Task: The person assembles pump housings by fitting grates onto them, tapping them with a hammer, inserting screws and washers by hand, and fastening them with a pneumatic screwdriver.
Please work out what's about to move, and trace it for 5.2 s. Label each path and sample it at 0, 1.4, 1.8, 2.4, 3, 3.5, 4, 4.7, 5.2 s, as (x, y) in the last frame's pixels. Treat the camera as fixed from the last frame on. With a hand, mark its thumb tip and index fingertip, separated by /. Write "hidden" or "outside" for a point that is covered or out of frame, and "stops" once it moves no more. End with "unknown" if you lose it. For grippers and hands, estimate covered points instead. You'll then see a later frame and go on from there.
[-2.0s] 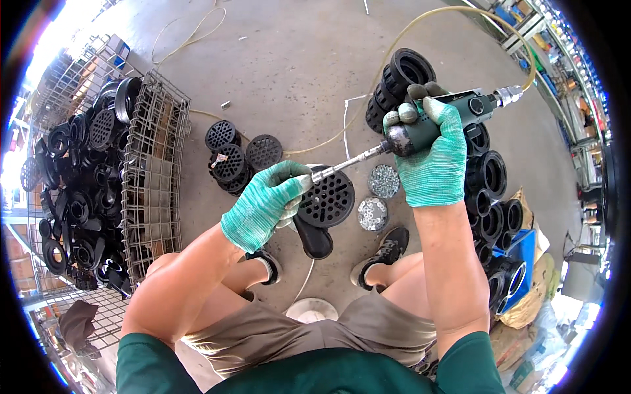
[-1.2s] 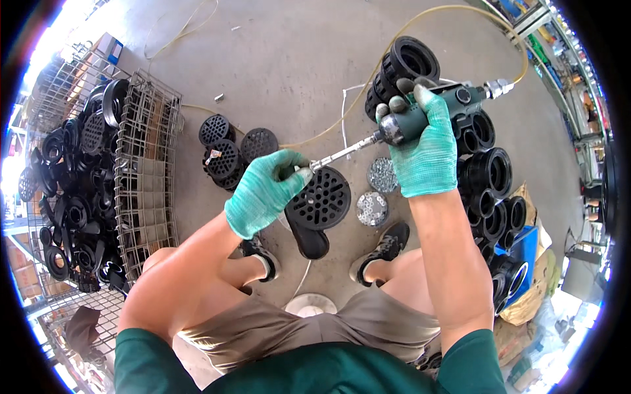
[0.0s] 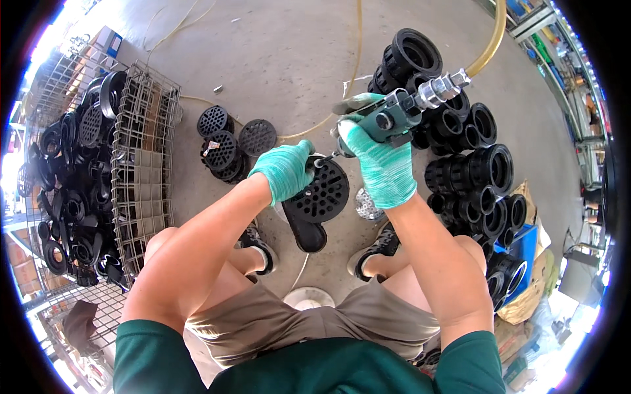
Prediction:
green pneumatic screwdriver with air hose: (386, 120) (331, 119) (387, 103) (364, 154) (359, 160) (322, 157) (360, 134) (357, 141) (361, 142)
silver screw with washer: hidden hidden hidden (319, 181) (314, 158) (316, 151) (317, 144) (312, 151) (311, 160)
left hand: (310, 170)/(306, 156) (304, 180)/(296, 167) (293, 154)/(302, 157) (316, 174)/(331, 165) (318, 157)/(327, 153) (310, 140)/(318, 136) (324, 147)/(329, 138) (318, 150)/(328, 145) (315, 159)/(325, 151)
right hand: (344, 126)/(353, 102) (296, 148)/(294, 123) (356, 135)/(350, 115) (342, 190)/(343, 157) (340, 188)/(340, 157) (317, 179)/(323, 152) (333, 160)/(343, 144) (325, 164)/(338, 147) (326, 163)/(335, 154)

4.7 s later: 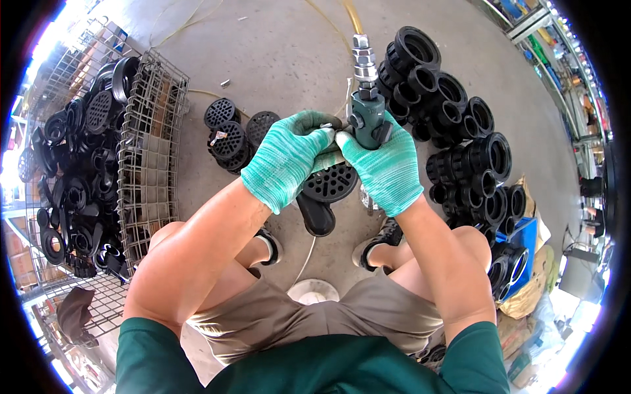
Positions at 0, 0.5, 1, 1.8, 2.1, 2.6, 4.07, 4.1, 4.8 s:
green pneumatic screwdriver with air hose: (368, 118) (371, 118) (375, 120) (434, 101) (432, 94) (412, 91) stops
silver screw with washer: (326, 126) (326, 135) (332, 139) (302, 153) hidden hidden hidden hidden hidden
left hand: (333, 123)/(340, 122) (330, 132)/(338, 128) (330, 138)/(337, 132) (304, 150)/(308, 145) (296, 151)/(300, 146) (269, 137)/(270, 138) (290, 144)/(287, 145) (290, 144)/(287, 146) (258, 153)/(275, 138)
right hand: (339, 138)/(350, 125) (340, 136)/(347, 129) (339, 138)/(346, 134) (445, 66)/(426, 68) (422, 73)/(415, 80) (405, 67)/(400, 68) (404, 73)/(401, 73) stops

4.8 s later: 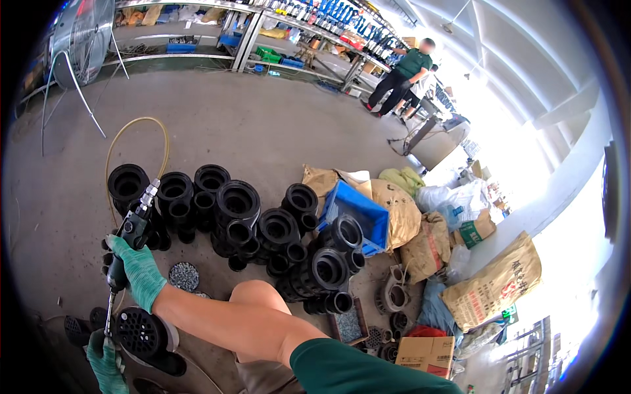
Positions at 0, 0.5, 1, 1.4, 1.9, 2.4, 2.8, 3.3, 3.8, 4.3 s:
green pneumatic screwdriver with air hose: (128, 243) (127, 245) (127, 248) (123, 257) (121, 266) (125, 296) (126, 302) (129, 304) (114, 329) (117, 330)
left hand: (106, 349)/(105, 331) (108, 342)/(107, 331) (115, 339)/(113, 337) (124, 346)/(118, 339) (140, 359)/(133, 354) (145, 346)/(137, 339) (149, 347)/(142, 341) (147, 345)/(141, 341) (148, 349)/(135, 334) (155, 348)/(137, 332)
right hand: (109, 238)/(113, 235) (109, 240)/(113, 236) (107, 245)/(111, 242) (104, 255)/(108, 250) (107, 286)/(107, 271) (117, 300)/(106, 281) (121, 310)/(110, 290) (125, 317)/(114, 296) (114, 350)/(99, 333) (121, 351)/(107, 341)

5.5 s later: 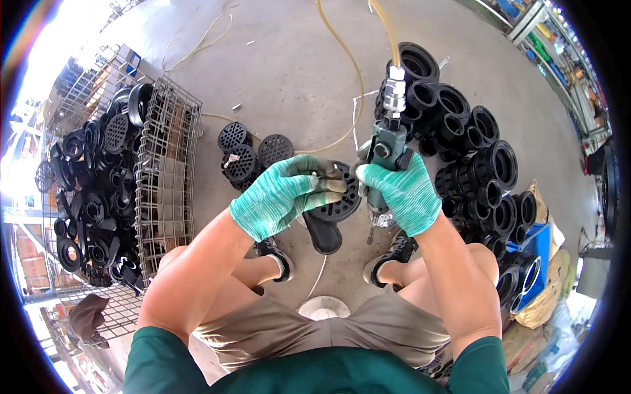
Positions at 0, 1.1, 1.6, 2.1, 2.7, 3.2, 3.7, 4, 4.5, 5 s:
green pneumatic screwdriver with air hose: (386, 156) (373, 163) (380, 161) (334, 168) (328, 168) (334, 166) (336, 171) (363, 165) (377, 171) (348, 163)
silver screw with washer: (314, 174) (333, 168) (343, 169) hidden hidden hidden hidden hidden (343, 174) (337, 174)
left hand: (322, 177)/(333, 167) (329, 164)/(335, 157) (337, 183)/(336, 163) (317, 200)/(319, 181) (318, 212)/(316, 189) (325, 204)/(314, 180) (318, 176)/(320, 175) (323, 181)/(336, 172) (341, 179)/(340, 164) (313, 181)/(310, 173)
right hand: (361, 171)/(362, 154) (346, 184)/(350, 165) (355, 175)/(358, 162) (324, 193)/(326, 170) (314, 196)/(321, 175) (321, 198)/(313, 166) (321, 192)/(321, 165) (339, 183)/(337, 168) (351, 176)/(352, 164) (322, 172)/(324, 172)

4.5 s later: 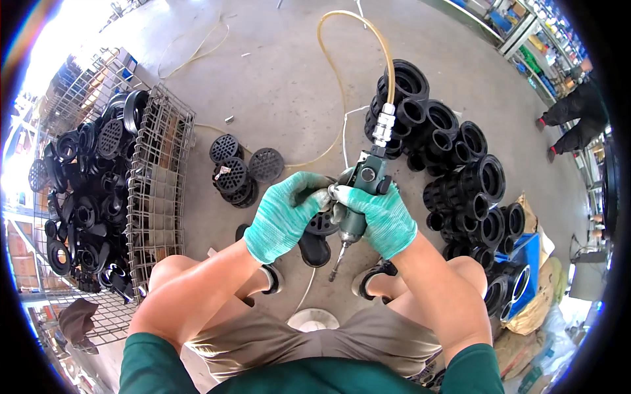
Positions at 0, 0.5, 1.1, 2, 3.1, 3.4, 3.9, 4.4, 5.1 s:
green pneumatic screwdriver with air hose: (365, 187) (337, 180) (442, 145) (414, 158) (383, 192) (375, 201) (369, 201) (370, 199) (356, 148)
silver screw with washer: (331, 190) (327, 190) (323, 190) (331, 205) (342, 217) stops
left hand: (329, 195)/(329, 180) (302, 196)/(300, 189) (319, 194)/(317, 183) (324, 207)/(327, 197) (336, 227)/(346, 201) (337, 225)/(341, 201) (337, 223)/(341, 195) (329, 226)/(340, 198) (306, 215)/(302, 185)
right hand: (340, 192)/(341, 181) (311, 188)/(314, 188) (444, 120)/(441, 117) (391, 151)/(394, 133) (346, 206)/(351, 183) (343, 213)/(347, 194) (334, 214)/(337, 192) (340, 209)/(340, 189) (328, 152)/(334, 132)

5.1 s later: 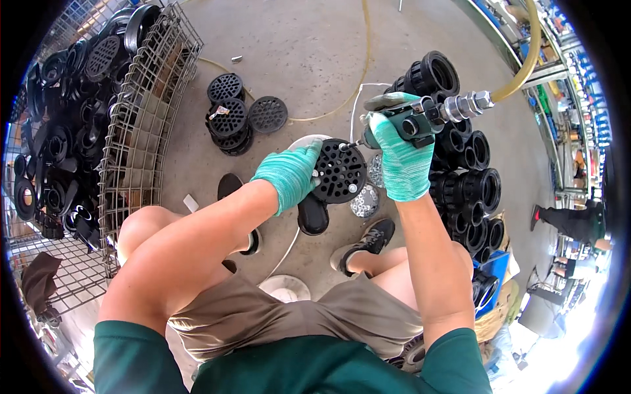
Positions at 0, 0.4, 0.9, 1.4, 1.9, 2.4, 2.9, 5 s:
green pneumatic screwdriver with air hose: (406, 123) (395, 116) (404, 127) (373, 146) (353, 145) (342, 148) (420, 167) (435, 128)
left hand: (313, 176)/(316, 144) (313, 179)/(313, 149) (314, 194)/(318, 143) (315, 196)/(319, 146) (318, 189)/(312, 176) (319, 192)/(317, 166) (313, 175)/(315, 163) (328, 162)/(338, 141)
right hand: (375, 117)/(386, 99) (357, 119)/(368, 102) (362, 129)/(371, 105) (330, 151)/(341, 124) (315, 160)/(320, 136) (302, 164)/(304, 137) (384, 167)/(397, 142) (403, 114)/(417, 98)

